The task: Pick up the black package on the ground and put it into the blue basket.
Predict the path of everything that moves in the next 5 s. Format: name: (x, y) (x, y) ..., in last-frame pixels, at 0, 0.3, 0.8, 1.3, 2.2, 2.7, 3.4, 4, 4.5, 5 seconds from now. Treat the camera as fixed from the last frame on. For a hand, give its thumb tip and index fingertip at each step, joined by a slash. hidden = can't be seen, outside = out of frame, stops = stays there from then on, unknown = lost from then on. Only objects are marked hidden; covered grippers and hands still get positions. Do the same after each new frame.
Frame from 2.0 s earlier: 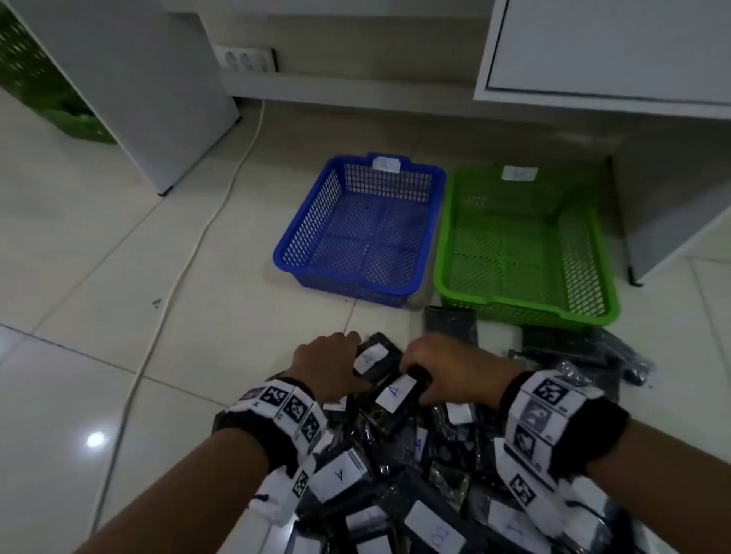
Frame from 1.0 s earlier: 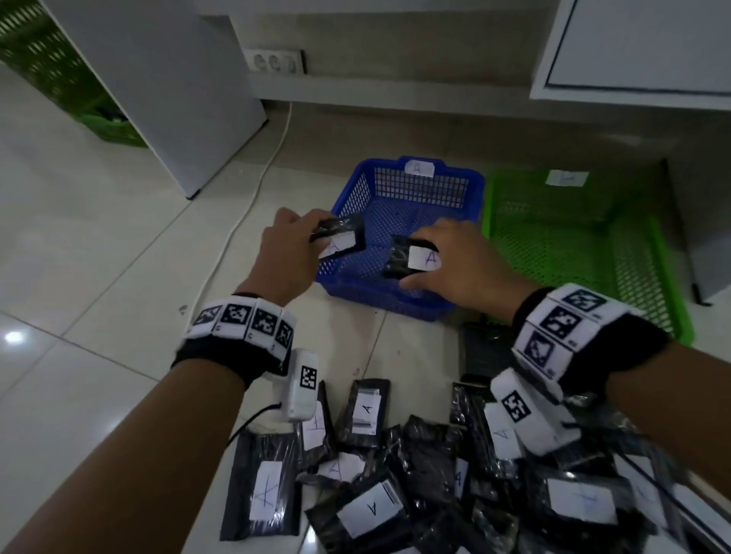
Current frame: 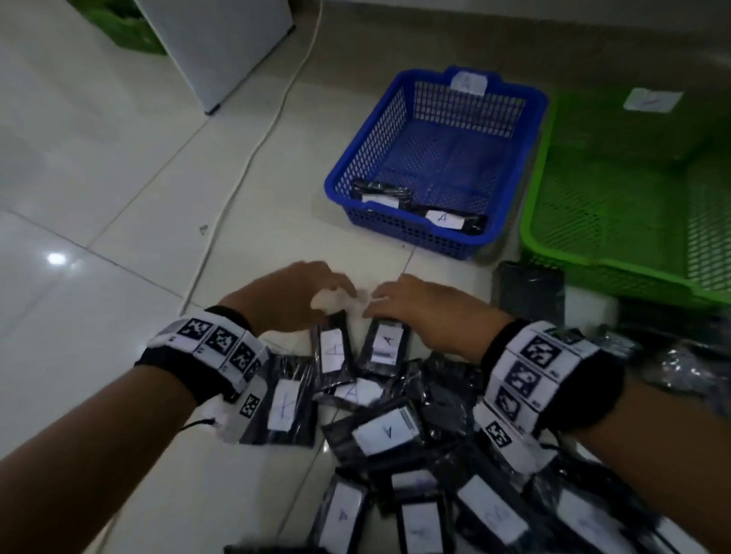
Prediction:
black package labelled A: (332, 351) (334, 356) (328, 320) (363, 198) (400, 163) (404, 175) stops
black package labelled A: (385, 346) (385, 353) (416, 338) (495, 213) (443, 164) (464, 187) stops
wide black package labelled A: (283, 402) (283, 402) (283, 402) (283, 402) (283, 402) (283, 402) (274, 416) (360, 157) (432, 116) (440, 134)
black package labelled A: (380, 432) (380, 432) (380, 432) (380, 432) (380, 432) (380, 432) (380, 402) (463, 180) (499, 194) (457, 190)
left hand: (328, 313)/(352, 300) (308, 352)/(348, 325) (311, 322)/(316, 315) (311, 176)/(331, 146) (383, 165)/(400, 148) (348, 283)/(354, 279) (288, 413)/(288, 361) (326, 143)/(342, 143) (400, 128)/(412, 110) (383, 183)/(400, 169)
right hand: (424, 315)/(367, 312) (413, 336)/(371, 332) (423, 367)/(419, 326) (492, 262)/(508, 195) (439, 195)/(458, 180) (377, 353)/(376, 340) (387, 408)/(382, 384) (472, 171)/(482, 168) (523, 180)/(517, 178) (465, 165)/(461, 163)

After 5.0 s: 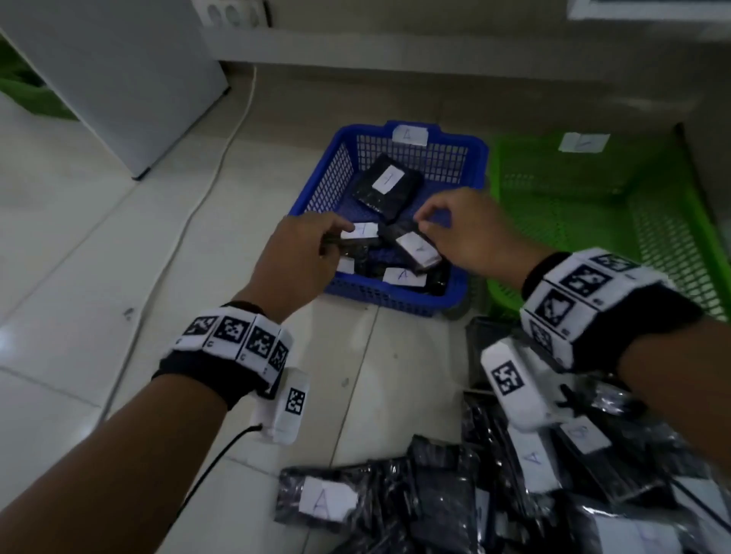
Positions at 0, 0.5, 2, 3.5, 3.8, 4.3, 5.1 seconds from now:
black package labelled A: (416, 248) (423, 261) hidden hidden hidden hidden hidden
black package labelled A: (324, 498) (326, 502) (322, 222) (354, 250) (354, 250) hidden hidden
black package with white label: (386, 482) (379, 487) (412, 232) (437, 263) stops
black package labelled A: outside outside hidden outside (276, 297) (358, 249) (376, 283)
black package labelled A: outside outside hidden (299, 511) (404, 243) (404, 256) (403, 259)
left hand: (333, 246)/(350, 229) (315, 549)/(324, 479) (323, 242)/(329, 221) outside (256, 272)/(262, 269) (326, 254)/(334, 230) outside
right hand: (420, 221)/(415, 219) (378, 530)/(370, 477) (430, 251)/(422, 226) (296, 543)/(302, 503) (409, 236)/(429, 232) (424, 253)/(409, 237) outside

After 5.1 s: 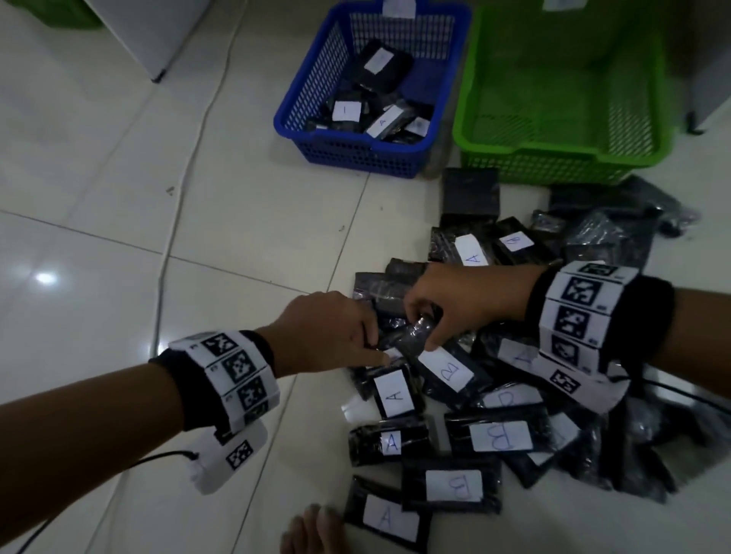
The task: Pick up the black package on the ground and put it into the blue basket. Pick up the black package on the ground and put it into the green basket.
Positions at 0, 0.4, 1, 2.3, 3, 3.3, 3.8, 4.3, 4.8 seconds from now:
black package labelled A: (394, 392) (393, 381) (371, 118) (357, 107) stops
black package labelled B: (447, 368) (443, 321) (498, 86) (525, 136) stops
black package labelled A: (383, 359) (383, 359) (383, 359) (374, 346) (337, 93) (340, 77) (346, 80) stops
black package labelled A: hidden (449, 367) (449, 367) (433, 343) (397, 85) (405, 57) (412, 79) stops
black package labelled A: (468, 250) (468, 250) (468, 250) (468, 250) (468, 250) (468, 250) (468, 250) (475, 221) (428, 69)
black package labelled B: (516, 241) (516, 241) (516, 241) (516, 241) (516, 241) (516, 241) (516, 241) (509, 244) (506, 186)
left hand: (393, 360)/(366, 345) (394, 377)/(385, 361) (363, 106)/(367, 82) (384, 345)/(369, 330) (303, 92)/(310, 81) (328, 94)/(338, 78) (453, 192)/(442, 185) (475, 221)/(474, 210) (414, 69)/(415, 49)
right hand: (424, 349)/(414, 322) (425, 293)/(419, 280) (534, 54)/(559, 52) (441, 337)/(438, 316) (402, 70)/(404, 77) (404, 58)/(406, 59) (473, 183)/(467, 174) (508, 254)/(502, 208) (510, 154)/(518, 142)

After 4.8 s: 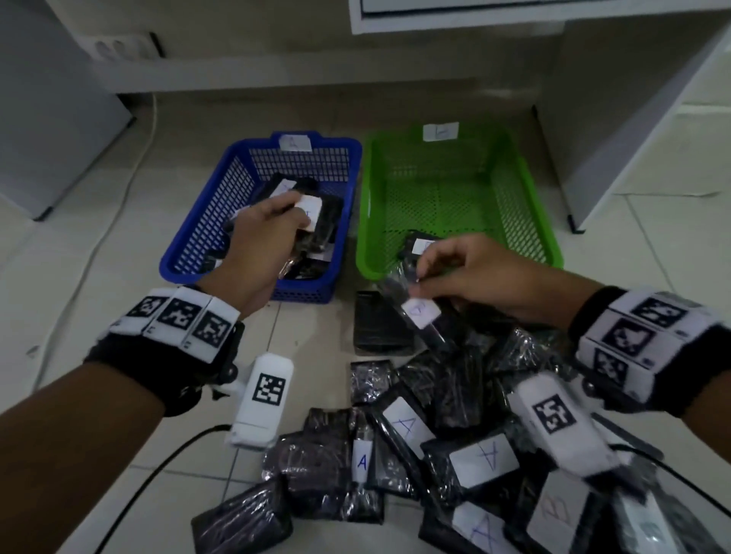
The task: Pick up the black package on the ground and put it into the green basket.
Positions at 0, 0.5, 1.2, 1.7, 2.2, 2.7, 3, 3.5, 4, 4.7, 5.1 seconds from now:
black package labelled A: (314, 214) (318, 226) (332, 233) hidden hidden hidden hidden hidden hidden hidden hidden
black package labelled B: (421, 311) (404, 218) (422, 219) (422, 219) (422, 219) (422, 219) (422, 219) (422, 219) hidden hidden hidden
black package labelled A: (481, 460) (481, 460) (495, 456) (351, 233) (283, 244) (283, 250) hidden hidden hidden hidden hidden
black package labelled B: (527, 410) (527, 410) (533, 419) (447, 273) (397, 227) (399, 222) stops
black package with red B: (557, 511) (557, 511) (557, 511) (557, 511) (557, 511) (557, 511) (554, 495) (528, 369) (426, 222) (431, 251) (431, 251)
black package labelled B: (598, 435) (598, 435) (598, 435) (598, 435) (598, 435) (598, 435) (598, 435) (593, 421) (492, 232) (495, 250) (495, 250)
black package labelled A: (482, 530) (482, 530) (482, 530) (482, 530) (482, 530) (482, 530) (482, 530) (482, 530) (482, 530) (500, 540) (501, 520)
black package labelled B: (648, 523) (648, 523) (648, 523) (648, 523) (648, 523) (648, 523) (648, 523) (648, 523) (648, 523) (648, 523) (653, 552)
left hand: (302, 213)/(302, 193) (331, 232)/(330, 218) (495, 481)/(472, 435) (334, 235)/(334, 215) (299, 241)/(294, 215) (567, 445)/(547, 413) (618, 529)/(542, 450) (555, 363)/(558, 330) (440, 236)/(434, 202) outside/(507, 505) outside/(509, 480)
right hand: (412, 294)/(417, 281) (419, 209)/(420, 184) (514, 396)/(520, 361) (453, 248)/(449, 236) (399, 198)/(404, 190) (590, 299)/(572, 287) (645, 377)/(631, 362) (603, 433)/(621, 422) (510, 241)/(521, 248) (616, 523)/(594, 460) outside/(619, 509)

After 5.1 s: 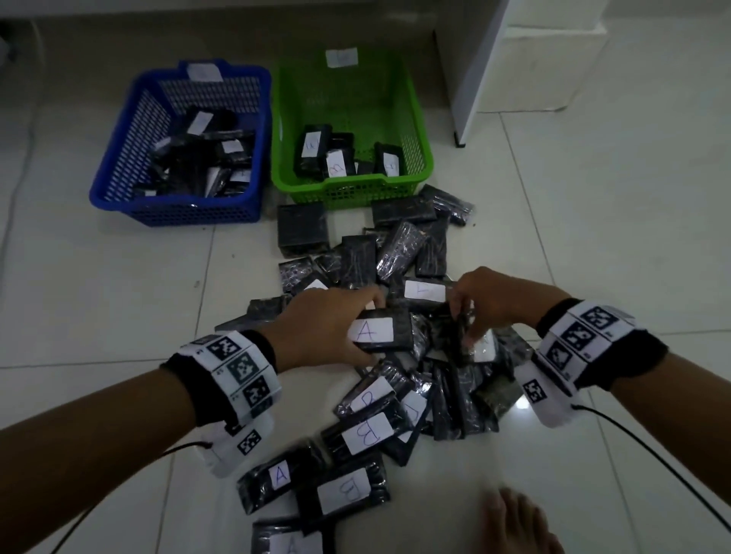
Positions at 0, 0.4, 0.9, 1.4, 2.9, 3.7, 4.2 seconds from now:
black package labelled A: (376, 330) (245, 161) (220, 158) (225, 168) stops
black package labelled B: (480, 345) (377, 207) (328, 136) (307, 175) stops
black package labelled A: (322, 296) (322, 296) (322, 296) (321, 296) (201, 110) (223, 126) (223, 126)
black package labelled B: (368, 300) (368, 300) (368, 300) (368, 300) (324, 111) (344, 138) (344, 138)
black package with white label: hidden hidden (321, 329) (321, 329) (321, 329) (321, 329) (310, 307)
black package labelled B: (358, 259) (358, 259) (358, 259) (358, 259) (358, 259) (353, 262) (358, 212)
left hand: (385, 364)/(383, 309) (243, 170)/(238, 152) (236, 171)/(227, 164) (317, 281)/(306, 265) (200, 118)/(201, 107) (322, 277)/(312, 263) (312, 295)/(310, 281)
right hand: (468, 348)/(458, 322) (386, 195)/(390, 188) (341, 134)/(339, 126) (322, 188)/(315, 184) (310, 123)/(316, 130) (342, 259)/(344, 236) (357, 189)/(360, 199)

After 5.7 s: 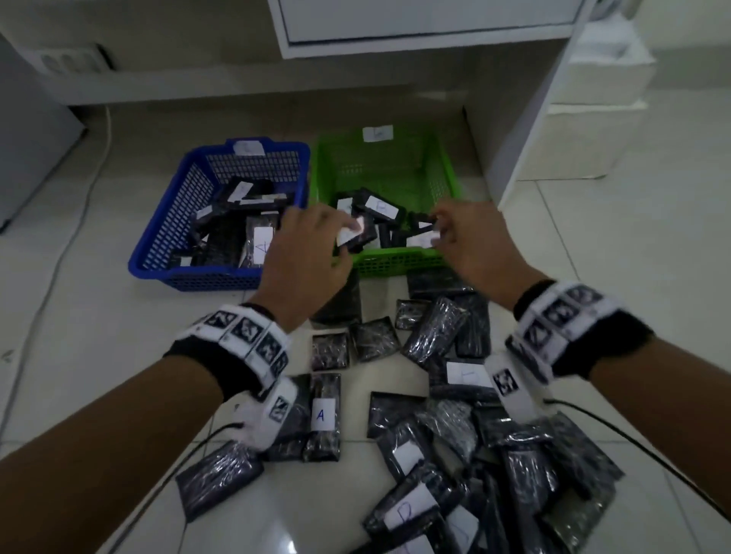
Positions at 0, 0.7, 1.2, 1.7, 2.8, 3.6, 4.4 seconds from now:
black package with white label: (354, 232) (344, 246) stops
small black package labelled B: (375, 338) (375, 334) (350, 249) (263, 253) (396, 216) stops
black package labelled A: (435, 329) (424, 316) (425, 237) (325, 187) hidden hidden hidden
square black package: (342, 304) (342, 304) (342, 304) (342, 304) (358, 293) (338, 301) (370, 361)
small black package labelled B: (412, 314) (412, 314) (412, 314) hidden (418, 310) (409, 322) (447, 290)
left hand: (347, 246)/(356, 224) (353, 351)/(370, 328) (325, 240)/(330, 226) (234, 236)/(244, 234) (378, 292)/(370, 280) (338, 308)/(313, 289) (372, 402)/(385, 356)
right hand: (437, 235)/(431, 220) (439, 307)/(431, 312) (442, 229)/(429, 241) (338, 174)/(340, 195) (425, 317)/(425, 310) (424, 310)/(418, 321) (459, 289)/(447, 286)

